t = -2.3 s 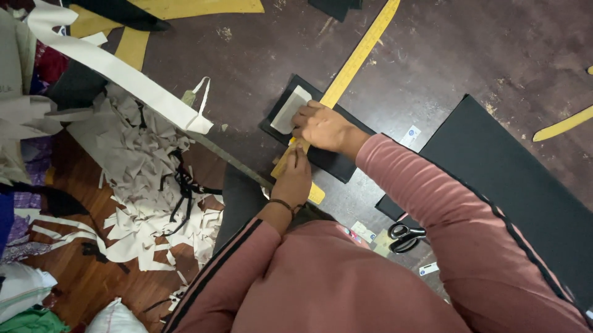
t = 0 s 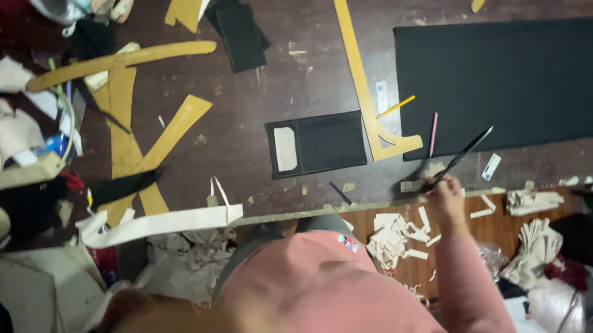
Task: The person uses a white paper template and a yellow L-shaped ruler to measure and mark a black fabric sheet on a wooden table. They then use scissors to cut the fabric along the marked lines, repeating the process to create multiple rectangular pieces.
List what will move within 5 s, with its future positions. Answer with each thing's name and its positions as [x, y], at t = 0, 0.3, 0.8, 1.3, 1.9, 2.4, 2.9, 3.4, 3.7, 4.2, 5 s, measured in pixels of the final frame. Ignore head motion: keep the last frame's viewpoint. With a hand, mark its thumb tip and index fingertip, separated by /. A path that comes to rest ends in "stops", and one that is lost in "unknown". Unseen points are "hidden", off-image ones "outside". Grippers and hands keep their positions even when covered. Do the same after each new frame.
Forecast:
black scissors: [449, 167] [346, 221] [321, 199] [316, 194] [317, 190] [316, 183] [314, 174] [312, 167] [310, 160] [309, 149] [336, 173]
white paper template: [285, 149] [286, 151] [285, 149] [284, 150] [284, 150] [283, 150] [283, 151] [284, 149] [283, 151] [283, 150] [273, 131]
wide folded black fabric: [324, 142] [324, 142] [334, 138] [335, 138] [335, 137] [335, 136] [334, 136] [334, 133] [334, 134] [339, 130] [350, 134]
right hand: [432, 178]/[439, 177] [342, 239]/[342, 244] [304, 224]/[312, 230] [299, 217]/[309, 227] [297, 212]/[307, 224] [295, 202]/[306, 217] [296, 193]/[306, 208] [295, 187]/[306, 200] [293, 178]/[305, 192] [299, 176]/[304, 182] [326, 198]/[342, 206]

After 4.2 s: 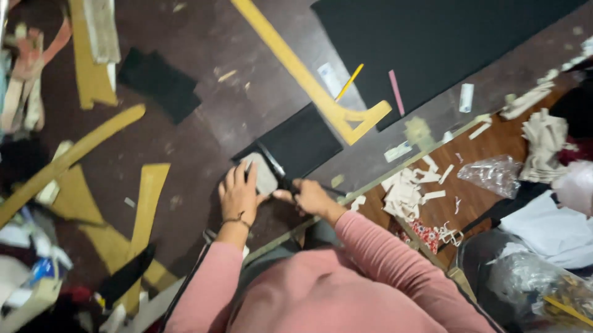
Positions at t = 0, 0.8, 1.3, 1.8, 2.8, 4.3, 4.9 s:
black scissors: [280, 173] [319, 181] [320, 142] [317, 146] [317, 146] [312, 142] [335, 171]
white paper template: [261, 173] [243, 160] [108, 170] stops
wide folded black fabric: [301, 142] [317, 138] stops
narrow black fabric rectangle: hidden [255, 179] [255, 177] [254, 189] [254, 191] [257, 184] [259, 185]
left hand: [263, 200]/[254, 166] [224, 187]/[223, 183] [268, 206]/[270, 199] [248, 217]/[244, 222] [256, 212]/[251, 217] [257, 202]/[251, 182] [260, 199]/[244, 172]
right hand: [284, 200]/[291, 202] [319, 209]/[338, 208] [326, 172]/[340, 163] [279, 165]/[281, 161] [263, 170]/[264, 164] [305, 165]/[314, 157] [350, 179]/[345, 179]

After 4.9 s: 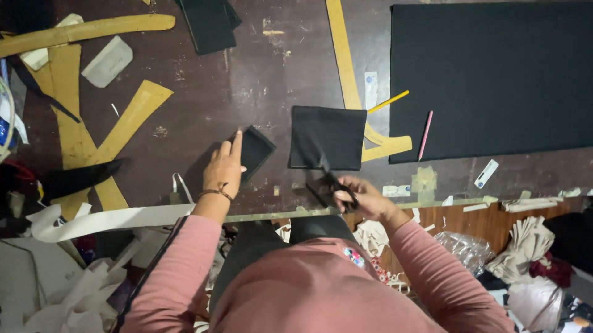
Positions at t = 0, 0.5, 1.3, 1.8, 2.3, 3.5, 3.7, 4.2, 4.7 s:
black scissors: [328, 176] [308, 176] [288, 164] [282, 158] [280, 150] [301, 211] [287, 224] [266, 230] [260, 228]
narrow black fabric rectangle: [248, 153] [249, 154] [249, 153] [249, 152] [250, 151] [229, 170] [228, 177] stops
left hand: [243, 166]/[240, 133] [245, 166]/[239, 132] [244, 167]/[246, 139] [244, 167]/[247, 136] [244, 167]/[248, 136] [205, 170]/[196, 169] [213, 176]/[201, 163] [249, 180]/[252, 153] [249, 180]/[253, 154]
right hand: [339, 191]/[334, 188] [333, 189]/[327, 197] [312, 171]/[303, 187] [303, 163]/[296, 180] [298, 163]/[295, 174] [304, 237]/[304, 238] [292, 247]/[288, 251] [273, 253]/[263, 256] [259, 254]/[254, 254]

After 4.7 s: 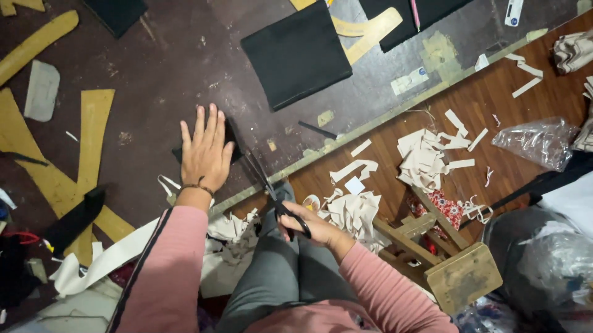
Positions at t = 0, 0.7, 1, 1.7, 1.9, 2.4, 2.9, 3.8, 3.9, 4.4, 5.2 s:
black scissors: [271, 192] [263, 187] [260, 176] [251, 159] [249, 155] [241, 165] [274, 193] [256, 173] [252, 169] [247, 155] [350, 112]
narrow black fabric rectangle: [209, 148] [212, 147] [212, 147] [210, 147] [211, 148] [216, 151] [215, 148] [212, 147] [212, 148] [212, 146] [227, 149]
right hand: [279, 218]/[278, 223] [269, 210]/[266, 219] [269, 199]/[262, 210] [260, 175]/[257, 190] [251, 181]/[262, 189] [237, 200]/[263, 196] [283, 222]/[286, 229] [265, 193]/[258, 207] [267, 188]/[256, 205] [261, 174]/[254, 192] [330, 128]/[352, 137]

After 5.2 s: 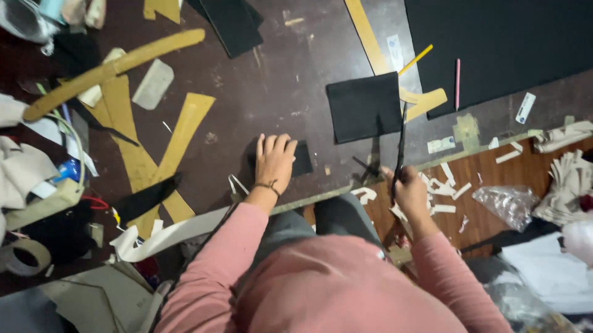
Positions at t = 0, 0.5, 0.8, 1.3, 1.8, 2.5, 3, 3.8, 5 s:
black scissors: [399, 159] [446, 121] [457, 102] [457, 86] [456, 94] stops
white paper template: [153, 84] [153, 84] [153, 84] [153, 84] [153, 84] [153, 84] [156, 78] [301, 132] [300, 128]
wide folded black fabric: [364, 107] [364, 107] [364, 107] [366, 105] [324, 122] [319, 126] stops
narrow black fabric rectangle: [284, 161] [292, 141] [279, 7] stops
left hand: [295, 156]/[293, 142] [296, 131]/[292, 126] outside [340, 92]/[337, 81] [300, 108]/[297, 98] [186, 149]/[170, 138] [159, 98]/[137, 84] [279, 135]/[272, 122] [295, 146]/[287, 127]
right hand: [381, 168]/[394, 177] [424, 132]/[429, 146] [437, 112]/[448, 127] [436, 115]/[449, 112] [362, 136]/[364, 136] [348, 145]/[349, 140] [363, 179]/[366, 176] [311, 136]/[313, 132] [321, 126]/[320, 117]

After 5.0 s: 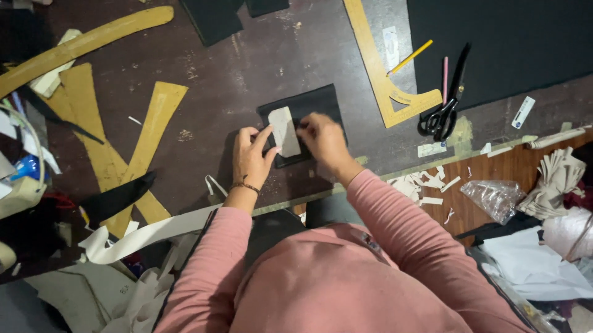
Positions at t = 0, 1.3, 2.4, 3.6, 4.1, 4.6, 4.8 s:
yellow L-shaped ruler: [371, 57] [341, 91] [303, 112] [305, 114] [305, 109] [302, 103] [302, 103]
yellow pencil: [410, 57] [362, 122] [364, 178] [365, 177] [373, 116] [309, 123] [305, 130]
left hand: [278, 150]/[270, 130] [278, 150]/[271, 130] [278, 151]/[269, 130] [322, 187]/[320, 171] [325, 177]/[321, 164] [333, 174]/[321, 160] [334, 172]/[322, 160]
right hand: [306, 130]/[305, 121] [341, 141]/[356, 110] [333, 195]/[328, 168] [335, 195]/[330, 166] [369, 113]/[354, 108] [304, 144]/[298, 137] [304, 148]/[300, 143]

